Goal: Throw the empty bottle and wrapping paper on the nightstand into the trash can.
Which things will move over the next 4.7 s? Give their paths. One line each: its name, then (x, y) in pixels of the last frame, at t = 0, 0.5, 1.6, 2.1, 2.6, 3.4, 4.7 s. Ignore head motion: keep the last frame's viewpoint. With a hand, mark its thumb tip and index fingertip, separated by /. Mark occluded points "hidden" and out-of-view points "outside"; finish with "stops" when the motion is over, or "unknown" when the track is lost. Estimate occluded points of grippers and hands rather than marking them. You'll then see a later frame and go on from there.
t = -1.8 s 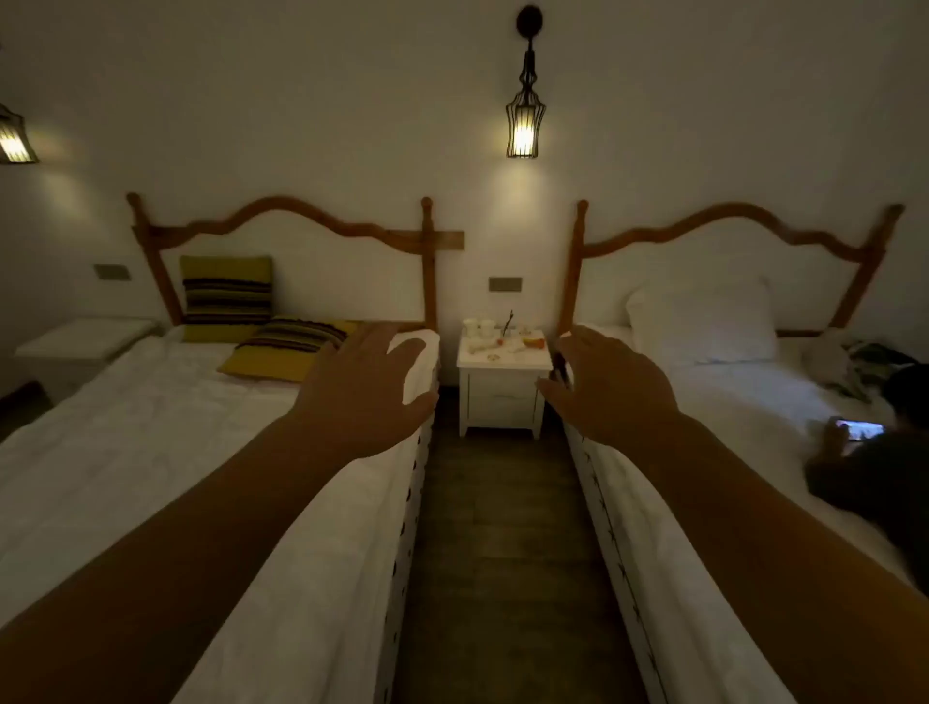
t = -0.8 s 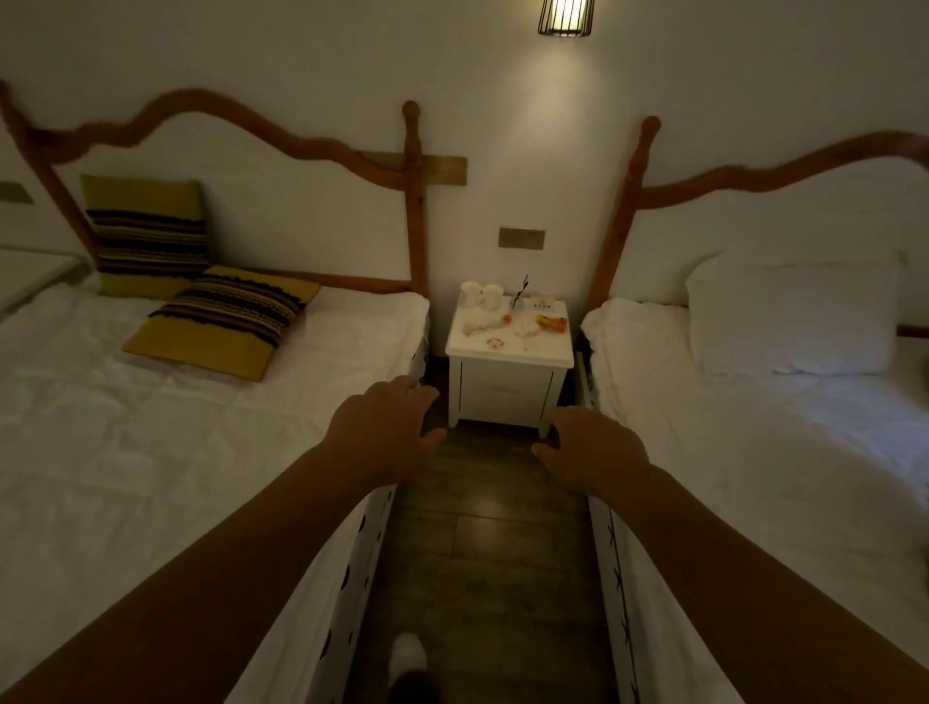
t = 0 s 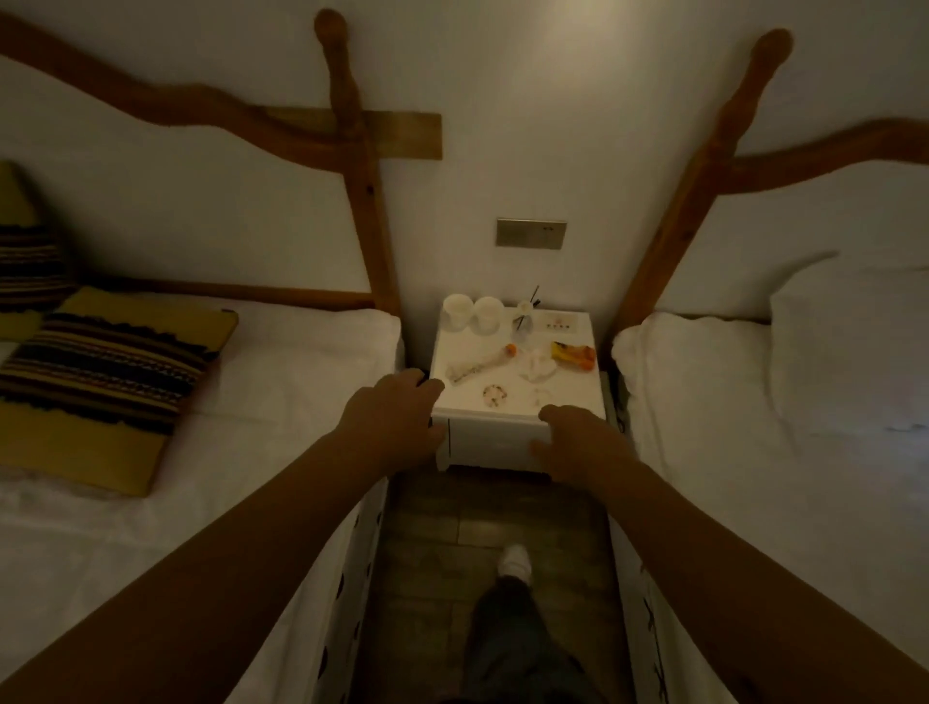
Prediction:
clear plastic bottle with orange cap: (482, 363) (482, 363) (493, 354) (501, 354) (488, 347) (312, 401) hidden
orange snack wrapper: (573, 356) (573, 356) (573, 356) (587, 361) (560, 342) (357, 356) hidden
crumpled white paper: (536, 364) (536, 364) (533, 331) (572, 352) (510, 352) (345, 350) hidden
left hand: (448, 420)/(438, 382) (485, 360)/(478, 341) (479, 369)/(480, 355) (485, 368)/(486, 354) (475, 358)/(474, 343) (320, 430)/(291, 413) unknown
right hand: (527, 442)/(539, 420) (533, 372)/(540, 362) (539, 341)/(534, 333) (556, 378)/(556, 357) (547, 356)/(533, 332) (371, 360)/(354, 349) unknown

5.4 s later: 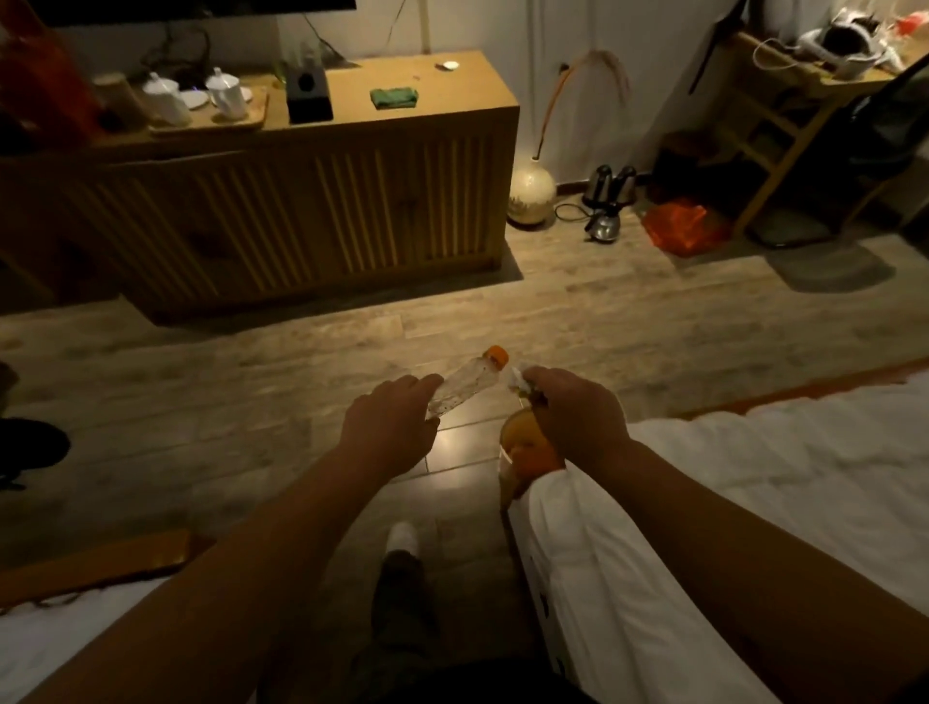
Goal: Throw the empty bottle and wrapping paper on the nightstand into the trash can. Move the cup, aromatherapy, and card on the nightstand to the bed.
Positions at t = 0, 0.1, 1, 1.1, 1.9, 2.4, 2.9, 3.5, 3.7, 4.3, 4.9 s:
clear plastic bottle with orange cap: (467, 380) (467, 349) (588, 318) (596, 336) (545, 431) (542, 448) (542, 448) (542, 448) hidden hidden hidden
orange snack wrapper: (528, 392) (521, 358) hidden hidden (534, 456) (518, 461) (518, 461) (518, 461) hidden hidden hidden
crumpled white paper: (518, 380) (515, 352) (618, 345) (617, 363) (550, 479) (538, 469) (538, 469) (538, 469) (538, 469) hidden hidden
left hand: (438, 415)/(438, 371) (436, 367)/(439, 329) (577, 270)/(588, 261) (582, 284)/(594, 279) (544, 396)/(546, 399) (544, 399)/(550, 402) (567, 372)/(571, 381) (570, 407)/(595, 424) (549, 526)/(583, 556) outside unknown
right hand: (532, 391)/(525, 375) (520, 351)/(514, 337) (620, 293)/(629, 283) (615, 304)/(628, 300) (550, 424)/(557, 435) (547, 432)/(545, 433) (568, 401)/(564, 405) (554, 446)/(558, 489) (496, 593)/(494, 641) outside unknown

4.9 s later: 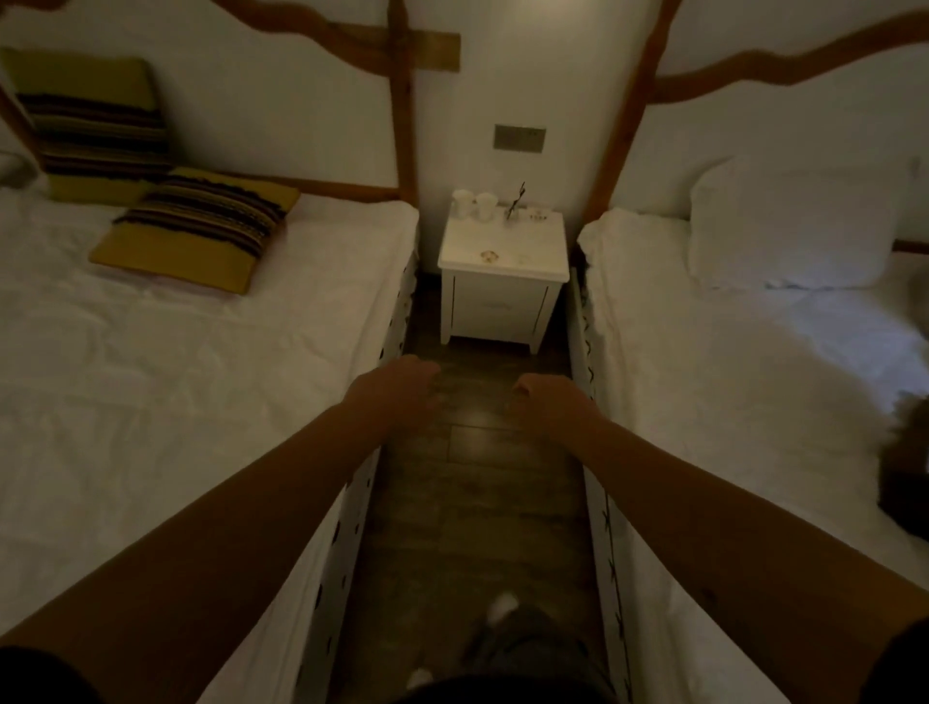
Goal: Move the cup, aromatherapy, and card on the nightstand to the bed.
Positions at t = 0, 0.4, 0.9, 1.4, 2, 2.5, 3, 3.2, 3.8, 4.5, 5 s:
white cup: (462, 203) (462, 203) (462, 203) (462, 203) (462, 201) (444, 203) (355, 228) (327, 258) (270, 356) (262, 363) (261, 366)
white cup: (486, 206) (486, 206) (486, 206) (486, 206) (484, 204) (471, 202) (377, 212) (344, 237) (286, 322) (278, 334) (275, 335)
left hand: (445, 393)/(436, 372) (462, 253)/(454, 243) (461, 172)/(457, 167) (459, 171)/(452, 166) (471, 209)/(469, 189) (450, 208)/(445, 192) (369, 230)/(351, 211) (342, 258)/(319, 241) (290, 353)/(257, 340) (291, 355)/(247, 348) (282, 335)/(245, 336)
right hand: (511, 402)/(515, 401) (507, 267)/(512, 270) (490, 190)/(493, 187) (477, 179)/(481, 174) (483, 214)/(477, 200) (467, 214)/(463, 197) (381, 223)/(367, 207) (353, 248)/(330, 232) (296, 333)/(266, 317) (288, 344)/(258, 327) (283, 340)/(257, 318)

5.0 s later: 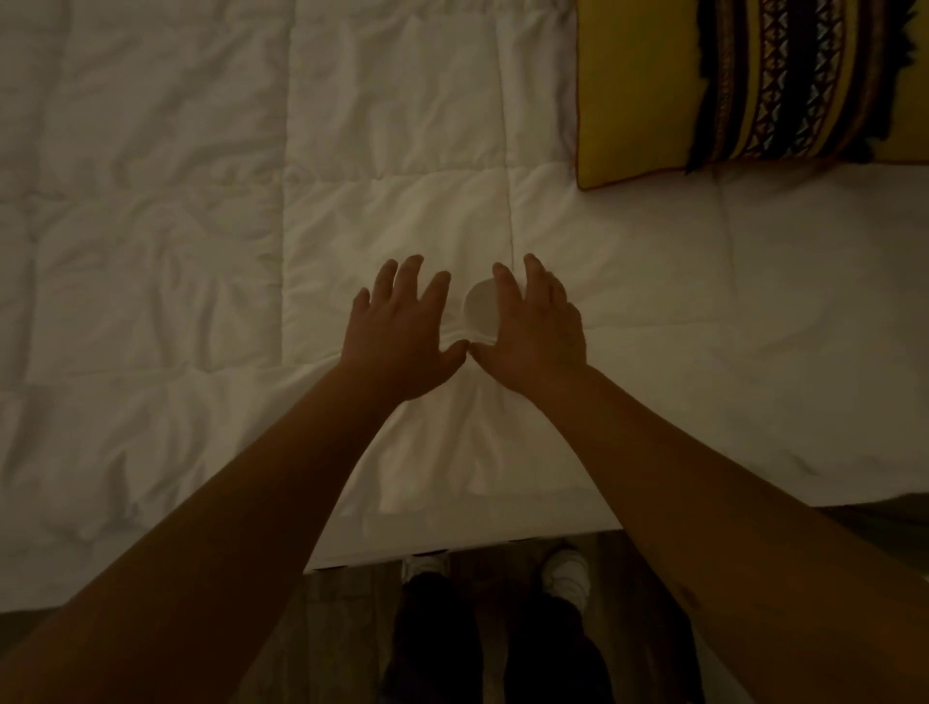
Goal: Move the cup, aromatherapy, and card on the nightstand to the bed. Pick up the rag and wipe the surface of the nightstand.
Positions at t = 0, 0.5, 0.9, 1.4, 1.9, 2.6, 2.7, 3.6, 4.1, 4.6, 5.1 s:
reed diffuser with white rose: outside outside outside outside outside outside outside (697, 353) (603, 336) (611, 330) (618, 327)
small white sign card: outside outside outside outside outside outside outside (734, 337) (653, 320) (661, 324) (665, 301)
left hand: (468, 342)/(440, 265) (667, 361)/(669, 281) outside outside outside outside outside (678, 346)/(687, 311) (603, 333)/(592, 313) (607, 356)/(597, 316) (623, 468)/(565, 417)
right hand: (466, 342)/(502, 261) (675, 383)/(730, 325) outside outside outside outside outside (761, 338)/(754, 343) (671, 318)/(665, 316) (683, 353)/(683, 295) (755, 442)/(746, 372)

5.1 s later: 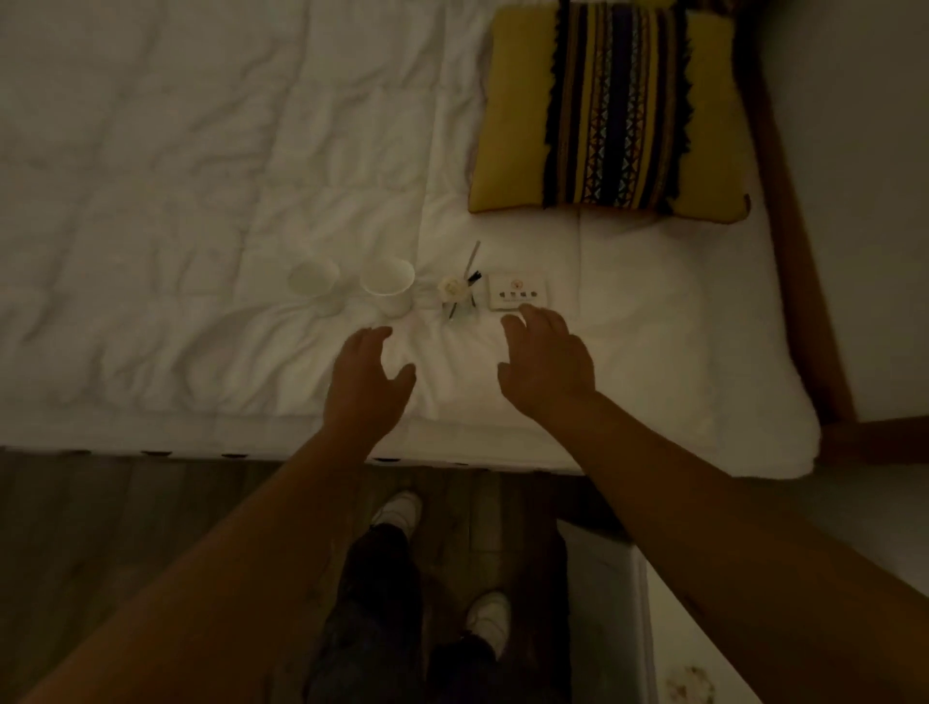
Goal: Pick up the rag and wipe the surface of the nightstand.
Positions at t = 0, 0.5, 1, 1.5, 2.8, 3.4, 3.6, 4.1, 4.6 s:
left hand: (414, 365)/(385, 330) outside unknown
right hand: (506, 362)/(509, 318) (27, 440)/(5, 367) outside unknown

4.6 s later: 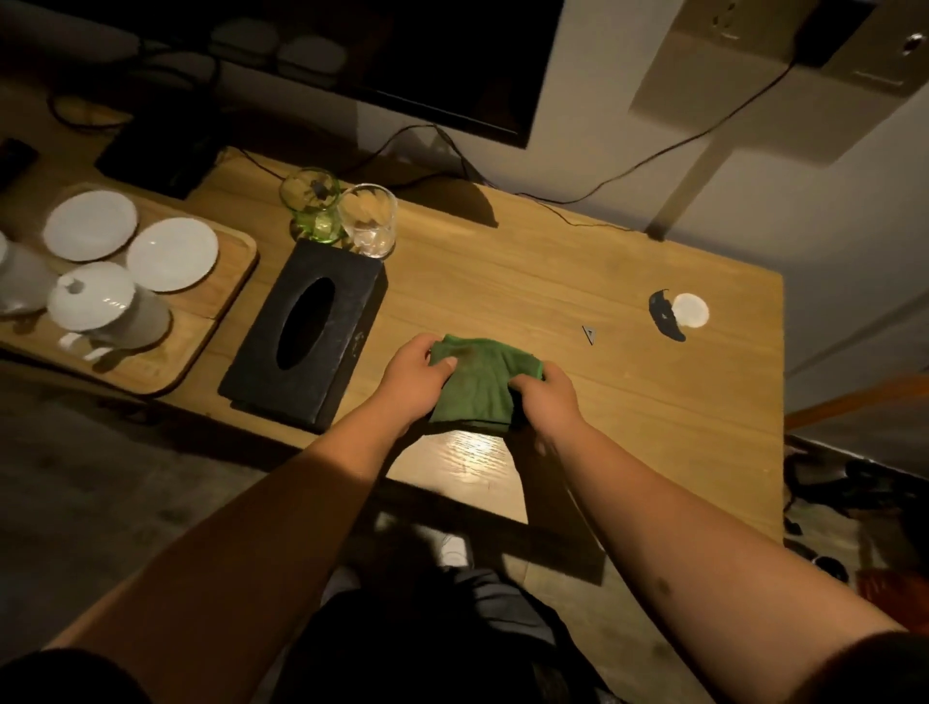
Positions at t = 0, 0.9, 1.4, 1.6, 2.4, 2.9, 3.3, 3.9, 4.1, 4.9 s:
folded green rag: (480, 383) outside hidden hidden hidden hidden hidden hidden hidden hidden
left hand: (450, 357)/(451, 349) outside unknown
right hand: (512, 383)/(510, 371) outside unknown

